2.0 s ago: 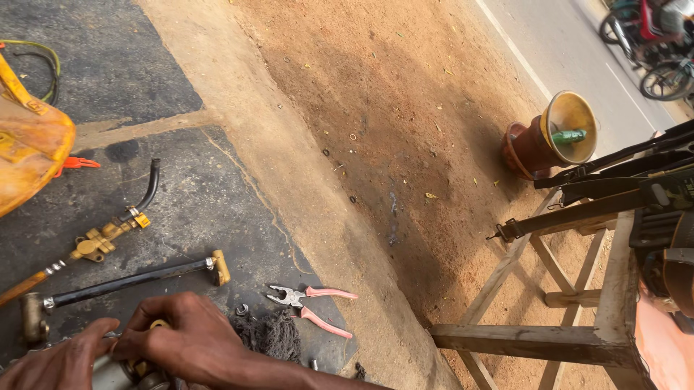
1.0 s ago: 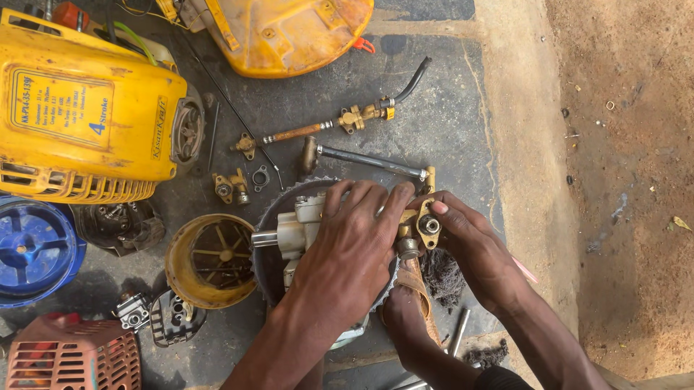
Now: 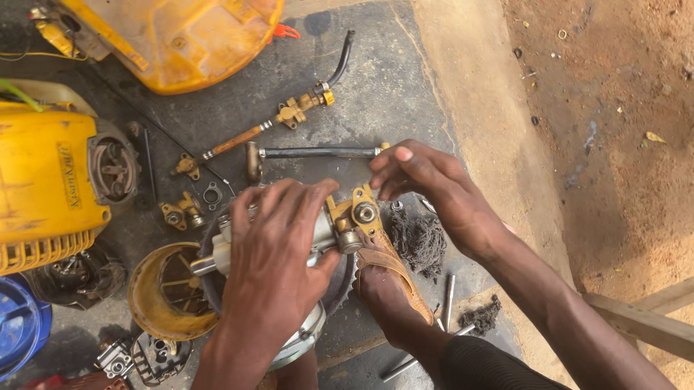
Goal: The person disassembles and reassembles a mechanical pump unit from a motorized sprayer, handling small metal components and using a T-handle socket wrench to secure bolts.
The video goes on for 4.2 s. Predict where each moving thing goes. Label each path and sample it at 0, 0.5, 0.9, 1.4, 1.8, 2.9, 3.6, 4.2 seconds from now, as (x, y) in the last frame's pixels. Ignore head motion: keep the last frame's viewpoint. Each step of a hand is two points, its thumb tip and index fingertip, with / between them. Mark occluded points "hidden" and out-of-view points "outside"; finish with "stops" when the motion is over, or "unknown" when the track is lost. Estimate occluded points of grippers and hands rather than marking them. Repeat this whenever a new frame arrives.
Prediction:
silver pump gearbox body: (287, 251) (281, 250) (284, 247) (280, 248) (280, 250) (304, 238) (293, 247) (308, 242)
brass pump cylinder head: (358, 213) (355, 213) (362, 210) (354, 208) (357, 210) (375, 199) (375, 195) (378, 193)
left hand: (337, 258)/(328, 182) (335, 252)/(326, 184) (338, 244)/(324, 182) (337, 239)/(319, 177) (337, 239)/(324, 189) (355, 242)/(336, 159) (225, 278)/(214, 246) (240, 259)/(232, 230)
right hand: (407, 151)/(379, 171) (410, 156)/(383, 176) outside (332, 125)/(294, 108) (333, 128)/(294, 135) (374, 140)/(349, 150) (390, 234)/(390, 154) (371, 220)/(351, 174)

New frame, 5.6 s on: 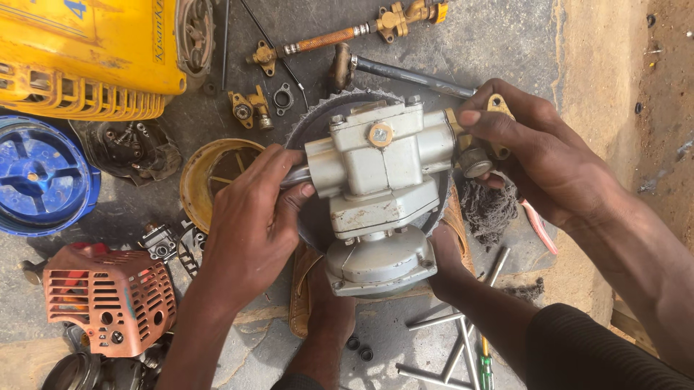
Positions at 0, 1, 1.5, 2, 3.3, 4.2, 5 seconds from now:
silver pump gearbox body: (380, 184) (380, 175) (381, 176) (380, 175) (377, 151) (369, 179) (375, 182)
brass pump cylinder head: (483, 135) (479, 134) (480, 130) (487, 128) (452, 131) (455, 145) (467, 141)
left hand: (304, 185)/(304, 162) (304, 181)/(306, 159) (302, 180)/(306, 157) (296, 181)/(306, 157) (309, 173)/(315, 149) (295, 184)/(300, 157) (300, 186)/(301, 156)
right hand: (463, 123)/(459, 116) (454, 115)/(451, 121) (439, 108)/(443, 116) (455, 186)/(451, 104) (434, 135)/(445, 98) (437, 110)/(444, 111) (432, 129)/(434, 122)

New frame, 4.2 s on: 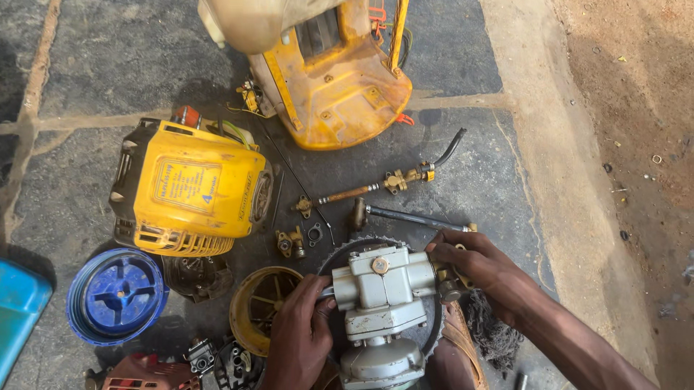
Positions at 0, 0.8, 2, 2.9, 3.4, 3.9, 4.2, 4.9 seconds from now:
silver pump gearbox body: (383, 301) (390, 304) (395, 303) (433, 306) stops
brass pump cylinder head: (453, 273) (461, 270) (454, 288) (462, 277) (467, 272) (478, 279) (484, 284) (484, 284)
left hand: (321, 305)/(327, 282) (326, 307)/(328, 281) outside/(341, 340) outside/(378, 363) outside/(401, 363) outside/(406, 354) outside/(364, 350) (311, 248)/(314, 214)
right hand: (434, 245)/(442, 245) (430, 261)/(433, 254) (421, 375)/(375, 247) (412, 281)/(419, 245) (425, 291)/(415, 250) (425, 278)/(412, 248) (466, 239)/(446, 237) (518, 304)/(506, 310)

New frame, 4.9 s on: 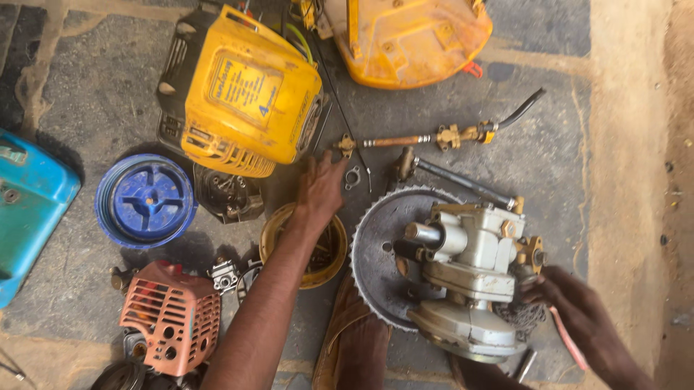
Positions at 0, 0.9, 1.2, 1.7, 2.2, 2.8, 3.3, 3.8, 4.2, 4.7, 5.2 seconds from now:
brass pump cylinder head: hidden (331, 173) (328, 171) (344, 183) (456, 295) (445, 303) (453, 308) (461, 317) (452, 305) (424, 308) (422, 293)
grey oval metal flange spacer: (352, 178) (352, 178) (354, 171) (387, 164) (530, 261) (481, 270) (491, 278) (487, 302) (493, 286) (475, 283) (477, 270)
left hand: (336, 192)/(346, 157) (350, 187)/(343, 177) (356, 191)/(342, 178) (367, 197)/(344, 167) (478, 321)/(466, 256) (449, 316)/(435, 275) (470, 325)/(447, 281) (460, 362)/(471, 285) (505, 375)/(454, 252) (466, 357)/(419, 266) (450, 296)/(434, 270)
right hand: (545, 285)/(528, 288) (522, 291)/(516, 297) (519, 295)/(513, 298) (589, 285)/(586, 268) (488, 283)/(476, 251) (479, 305)/(472, 261) (477, 317)/(448, 278) (474, 336)/(456, 291) (477, 341)/(454, 280) (460, 336)/(437, 280) (448, 331)/(464, 280)

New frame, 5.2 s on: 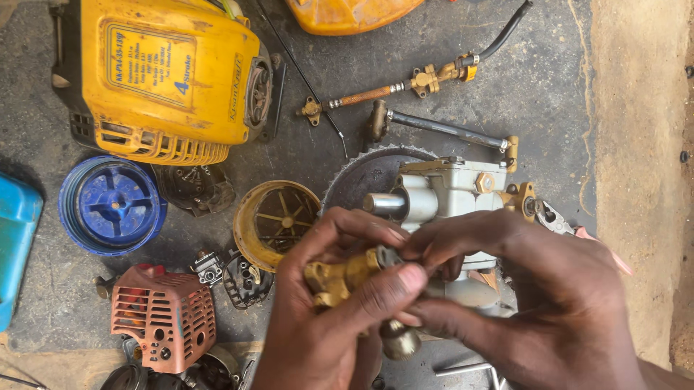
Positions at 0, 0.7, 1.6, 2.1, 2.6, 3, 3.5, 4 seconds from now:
silver pump gearbox body: (452, 207) (452, 207) (481, 229) (489, 231) (487, 234) (477, 234) (442, 234) (503, 232)
brass pump cylinder head: (523, 202) (523, 202) (547, 195) (560, 199) (561, 205) (556, 209) (532, 211) (555, 202)
brass pump cylinder head: (361, 284) (344, 210) (359, 214) (337, 215) (326, 215) (322, 213) (331, 229) (365, 220)
grey oval metal flange spacer: (393, 263) (367, 208) (382, 208) (359, 209) (351, 208) (350, 210) (352, 218) (388, 212)
left hand: (411, 273)/(396, 242) (376, 182)/(366, 192) (375, 178)/(365, 191) (353, 179)/(346, 195) (347, 176)/(338, 190) (344, 178)/(336, 192) (354, 192)/(346, 206) (391, 195)/(389, 198)
right hand: (413, 313)/(427, 251) (550, 171)/(559, 154) (477, 352)/(455, 152) (462, 360)/(433, 153) (455, 362)/(429, 157) (425, 313)/(433, 161) (522, 174)/(529, 132) (506, 191)/(505, 192)

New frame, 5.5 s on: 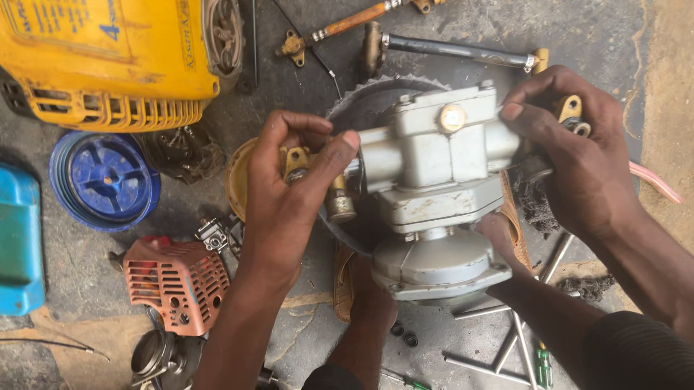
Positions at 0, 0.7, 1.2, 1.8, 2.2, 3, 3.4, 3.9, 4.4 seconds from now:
silver pump gearbox body: (442, 184) (440, 178) (434, 178) (438, 189) (437, 187) (456, 182) (468, 181) (437, 174) (453, 171)
brass pump cylinder head: (562, 132) (564, 125) (561, 123) (557, 130) (561, 130) (576, 121) (579, 124) (559, 115) (563, 117)
brass pump cylinder head: (317, 175) (317, 168) (316, 168) (325, 177) (324, 178) (340, 176) (357, 177) (330, 174) (335, 171)
grey oval metal flange spacer: (351, 166) (348, 162) (346, 161) (353, 169) (354, 169) (369, 165) (386, 161) (358, 159) (376, 150)
left hand: (346, 145)/(328, 138) (321, 128)/(310, 157) (321, 129)/(309, 160) (326, 141)/(321, 167) (341, 142)/(342, 153) (367, 152)/(359, 147) (89, 108)/(174, 60) (215, 137)/(276, 78) (257, 87)/(337, 50)
right hand: (511, 117)/(513, 113) (518, 108)/(518, 111) (508, 106)/(509, 106) (506, 115)/(507, 120) (512, 118)/(513, 119) (529, 114)/(526, 113) (546, 138)/(519, 114) (510, 107)/(512, 104) (515, 104)/(516, 105)

